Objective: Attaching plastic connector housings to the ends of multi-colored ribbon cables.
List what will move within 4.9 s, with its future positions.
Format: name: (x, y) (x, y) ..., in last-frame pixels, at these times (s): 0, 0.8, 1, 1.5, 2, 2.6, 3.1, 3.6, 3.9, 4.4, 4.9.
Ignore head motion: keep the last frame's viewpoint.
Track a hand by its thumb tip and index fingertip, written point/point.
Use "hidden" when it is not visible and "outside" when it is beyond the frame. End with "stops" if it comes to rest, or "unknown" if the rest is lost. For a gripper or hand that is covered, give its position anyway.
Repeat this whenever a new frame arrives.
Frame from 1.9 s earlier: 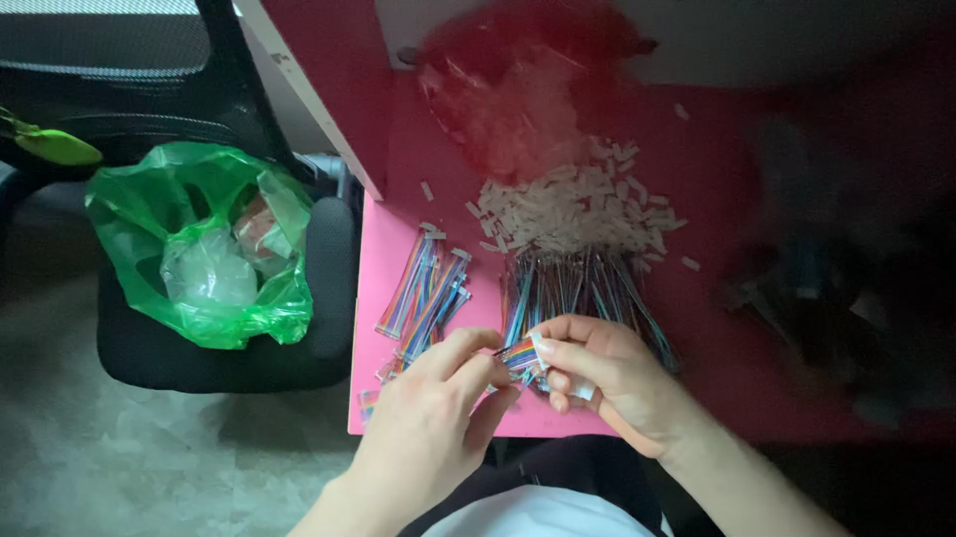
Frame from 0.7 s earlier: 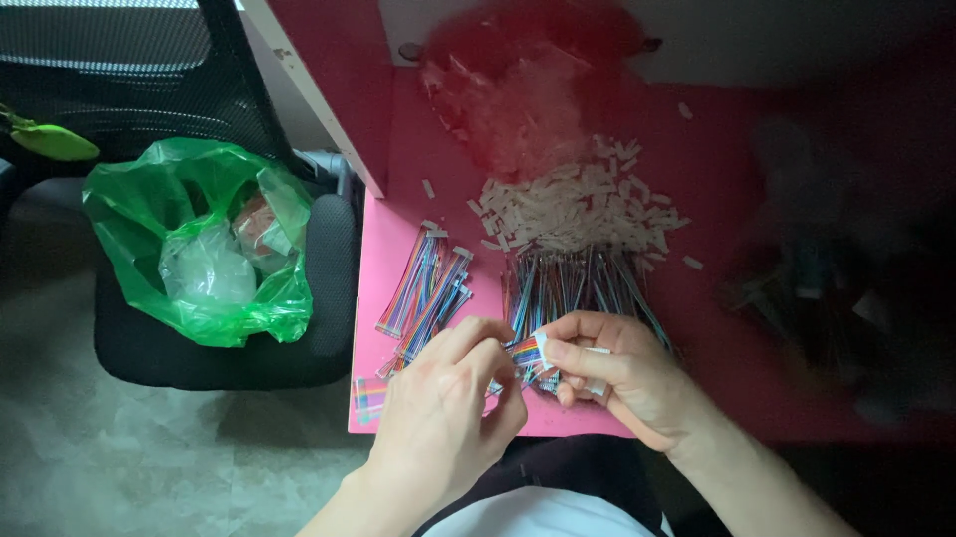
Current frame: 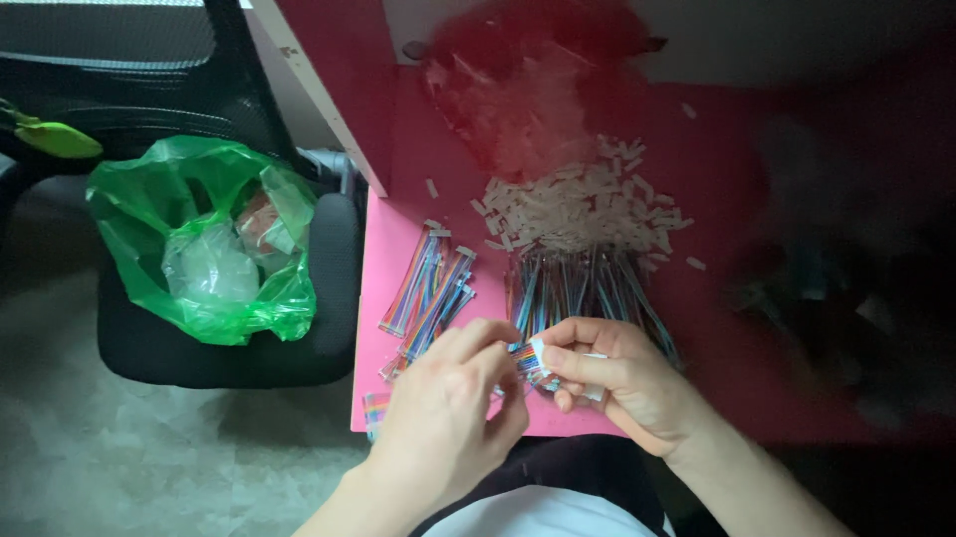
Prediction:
rainbow ribbon cable: (505, 370) (394, 402) (480, 356) (473, 359) (441, 305) (426, 303) stops
rainbow ribbon cable: hidden hidden hidden hidden hidden (525, 301) (483, 335) (493, 420) stops
handful of white connector housings: (592, 392) (586, 397) (587, 387) (585, 393) hidden hidden hidden hidden hidden hidden (596, 365)
white connector housing: (539, 355) (533, 355) (542, 344) (535, 350) (447, 262) (435, 248) stops
left hand: (516, 396)/(505, 387) (523, 383)/(519, 362) (526, 401)/(509, 364) (517, 394)/(510, 378) (443, 299)/(438, 288) (519, 367)/(531, 383) (467, 269)/(487, 271) (526, 358)/(543, 365) (527, 363)/(542, 366) (523, 364)/(537, 372) (518, 361)/(537, 366)
right hand: (552, 351)/(537, 351) (546, 355)/(534, 356) (554, 344)/(542, 346) (549, 349)/(537, 350) (512, 400)/(528, 416) (528, 379)/(530, 404) (514, 419)/(519, 447) (548, 297)/(526, 338) (547, 306)/(522, 343) (544, 305)/(509, 354) (561, 311)/(545, 360)

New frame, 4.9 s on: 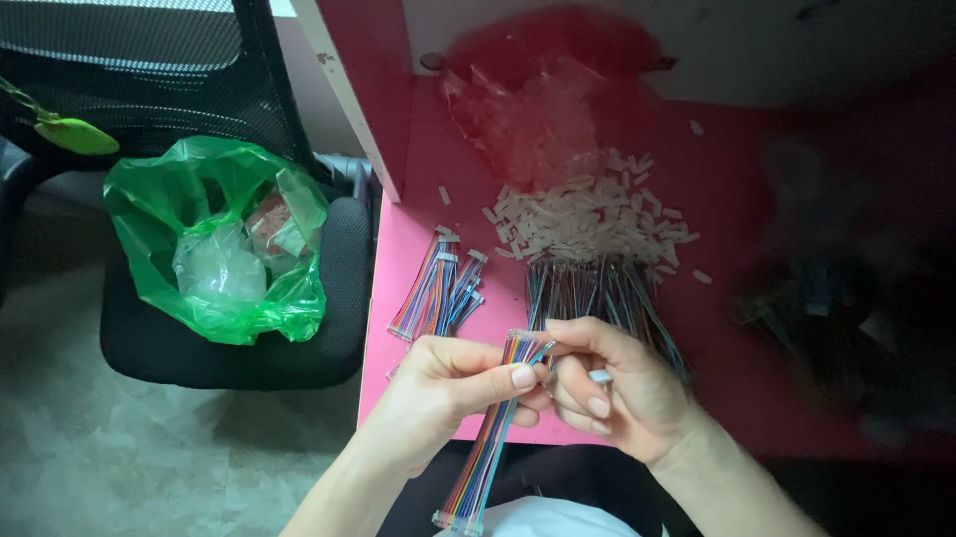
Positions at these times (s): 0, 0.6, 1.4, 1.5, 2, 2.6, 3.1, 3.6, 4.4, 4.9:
rainbow ribbon cable: (491, 433) (480, 435) (459, 415) (460, 419) (465, 437) (450, 447) (449, 444) (450, 440) (507, 400) (510, 373)
handful of white connector housings: (600, 376) (582, 372) (560, 368) (555, 375) (573, 389) (586, 406) (593, 408) (599, 416) (578, 386) (569, 367)
white connector housing: hidden hidden hidden (540, 352) (526, 360) (538, 389) (541, 391) (535, 391) (521, 389) (527, 372)
left hand: (524, 371)/(542, 375) (529, 358)/(547, 366) (495, 345)/(512, 349) (494, 351)/(517, 356) (515, 390)/(536, 393) (518, 404)/(525, 421) (520, 405)/(520, 427) (518, 409)/(511, 430) (511, 411)/(501, 437) (518, 391)/(507, 410)
right hand: (566, 321)/(551, 370) (534, 322)/(513, 333) (566, 340)/(531, 316) (551, 349)/(521, 322) (551, 353)/(545, 353) (556, 384)/(534, 383) (553, 387)/(535, 388) (549, 388)/(537, 388) (529, 399)/(523, 394) (536, 373)/(527, 372)

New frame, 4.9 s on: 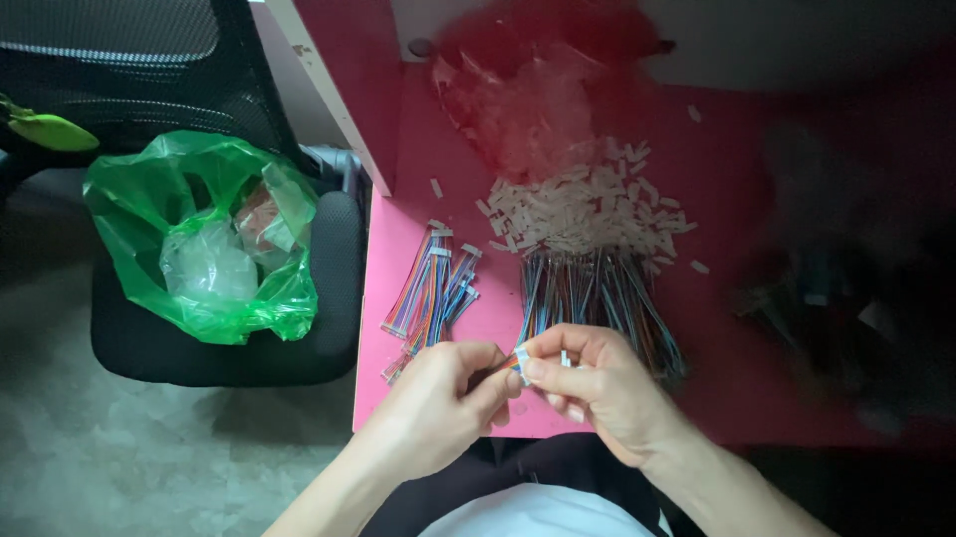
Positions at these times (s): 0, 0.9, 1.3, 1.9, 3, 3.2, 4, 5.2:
rainbow ribbon cable: (505, 367) (390, 291) stops
rainbow ribbon cable: hidden hidden hidden (503, 316) (564, 472) (564, 482) (540, 491) (516, 489)
handful of white connector housings: (566, 359) (676, 309) hidden hidden hidden hidden (584, 367) (632, 404)
white connector housing: (523, 365) (433, 250) stops
white connector housing: hidden hidden hidden hidden hidden hidden (565, 378) (587, 404)
left hand: (514, 384)/(504, 403) (495, 331)/(504, 313) (544, 382)/(552, 348) (521, 370)/(552, 368) (555, 403)/(575, 404) (555, 399)/(574, 406) (565, 409)/(582, 409) (561, 427)/(570, 444)
right hand: (532, 365)/(523, 365) (653, 253)/(635, 276) (606, 300)/(593, 346) (536, 389)/(547, 410) (544, 352)/(531, 387) (549, 355)/(529, 396) (573, 386)/(541, 379) (594, 395)/(566, 395)

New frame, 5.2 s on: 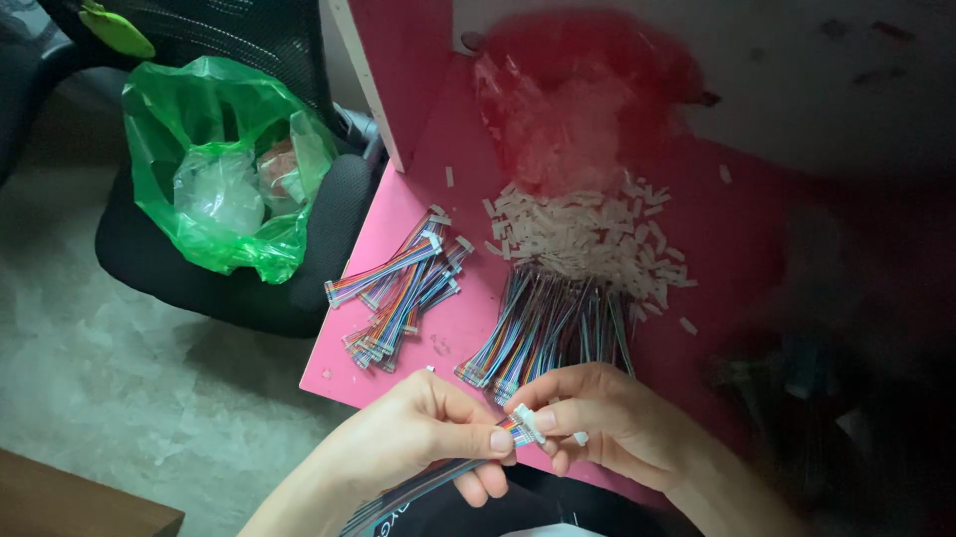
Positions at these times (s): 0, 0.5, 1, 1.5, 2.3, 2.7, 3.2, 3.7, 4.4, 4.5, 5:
rainbow ribbon cable: (430, 480) (429, 482) (427, 481) (427, 490) (508, 396) (421, 306) stops
rainbow ribbon cable: hidden hidden hidden hidden hidden hidden hidden (517, 349) (507, 361) (511, 359) (489, 385)
handful of white connector housings: (580, 437) (579, 440) (580, 443) (561, 413) (553, 395) hidden hidden hidden hidden (573, 445) hidden
white connector housing: (529, 422) (526, 421) (525, 418) (513, 422) (517, 393) (499, 340) (477, 277) stops
left hand: (501, 440)/(507, 459) (504, 438)/(506, 458) (506, 434)/(507, 456) (509, 441)/(504, 456) (507, 407)/(494, 432) (494, 330)/(484, 299) (600, 422)/(603, 405) (543, 398)/(559, 407) (522, 393)/(544, 399) (526, 399)/(543, 406) (486, 367)/(506, 377)
right hand: (545, 418)/(518, 412) (542, 418)/(516, 412) (534, 419)/(516, 410) (513, 433)/(512, 426) (523, 401)/(513, 396) (663, 311)/(640, 310) (624, 372)/(623, 417) (565, 415)/(553, 453) (527, 442)/(559, 457) (515, 452)/(515, 450) (517, 479)/(533, 482)

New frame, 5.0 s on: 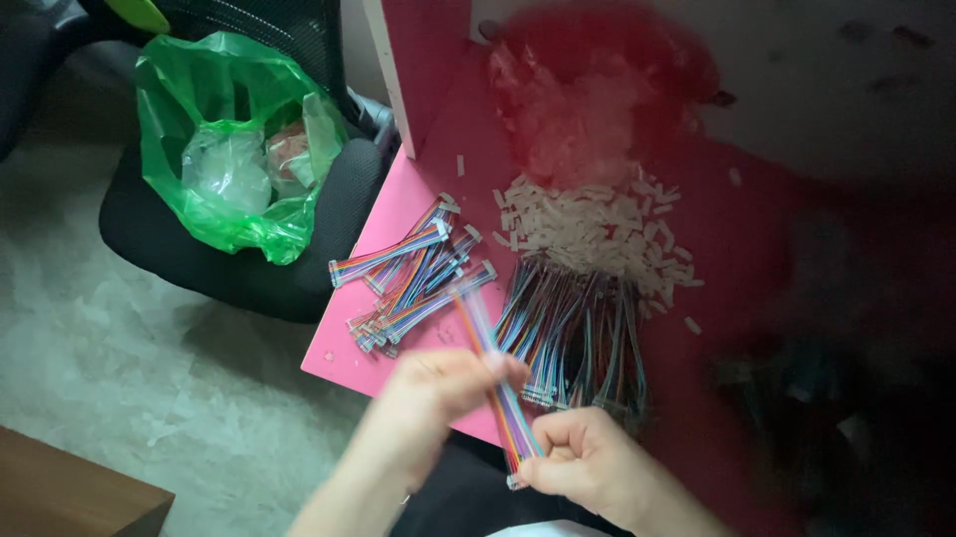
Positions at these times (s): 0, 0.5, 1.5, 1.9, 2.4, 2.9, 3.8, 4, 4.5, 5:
rainbow ribbon cable: (497, 380) (517, 458) (484, 459) (465, 454) (483, 467) (453, 479) (450, 476) (450, 479) (472, 476) (519, 436)
handful of white connector housings: hidden hidden hidden (555, 383) hidden hidden hidden hidden (590, 424) (581, 421)
white connector housing: hidden hidden hidden (548, 371) (550, 399) (553, 430) (550, 426) (546, 428) (539, 429) (535, 430)
left hand: (496, 361)/(515, 372) (545, 405)/(554, 421) (521, 387)/(538, 403) (508, 390)/(527, 398) (532, 421)/(551, 430) (531, 443)/(535, 464) (530, 441)/(527, 461) (529, 446)/(531, 465) (534, 441)/(521, 460) (525, 441)/(510, 469)
right hand: (520, 476)/(536, 480) (552, 347)/(524, 388) (534, 355)/(514, 369) (557, 388)/(530, 355) (556, 414)/(520, 394) (563, 421)/(542, 418) (567, 426)/(542, 420) (562, 430)/(538, 423) (544, 438)/(539, 437) (537, 430)/(536, 436)

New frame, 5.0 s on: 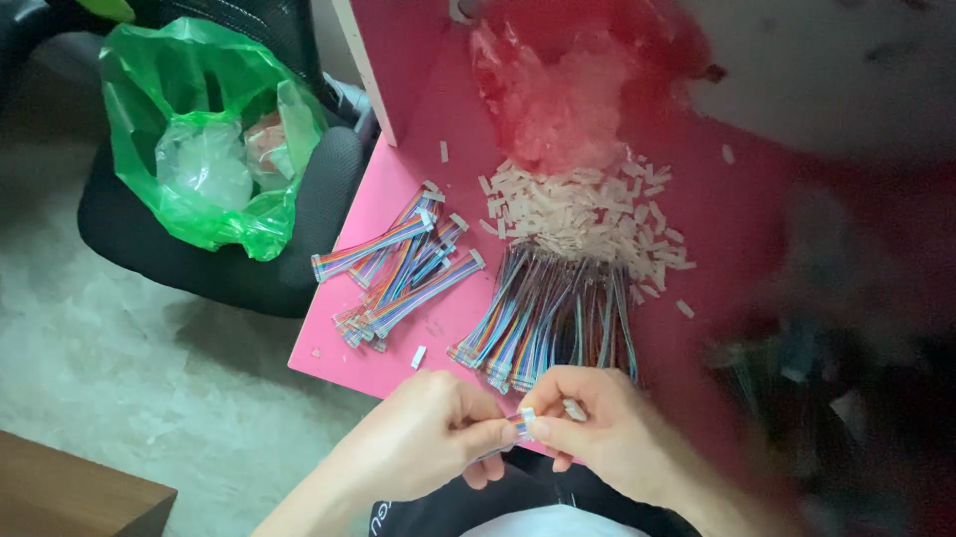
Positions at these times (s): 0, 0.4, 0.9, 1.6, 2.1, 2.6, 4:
rainbow ribbon cable: (511, 427) (505, 408) (494, 410) (499, 408) (420, 299) stops
rainbow ribbon cable: hidden hidden hidden hidden hidden (597, 327) (520, 329)
white connector housing: (527, 421) (528, 407) (520, 403) (520, 404) (418, 242) stops
left hand: (515, 433)/(502, 462) (520, 417)/(504, 436) (514, 421)/(494, 432) (510, 417)/(489, 425) (460, 291)/(442, 247) (573, 381)/(566, 373) (533, 366)/(552, 379)
right hand: (530, 420)/(528, 426) (534, 410)/(531, 407) (523, 407)/(521, 405) (526, 405)/(523, 405) (618, 372)/(638, 383) (596, 379)/(618, 384) (536, 429)/(519, 451)

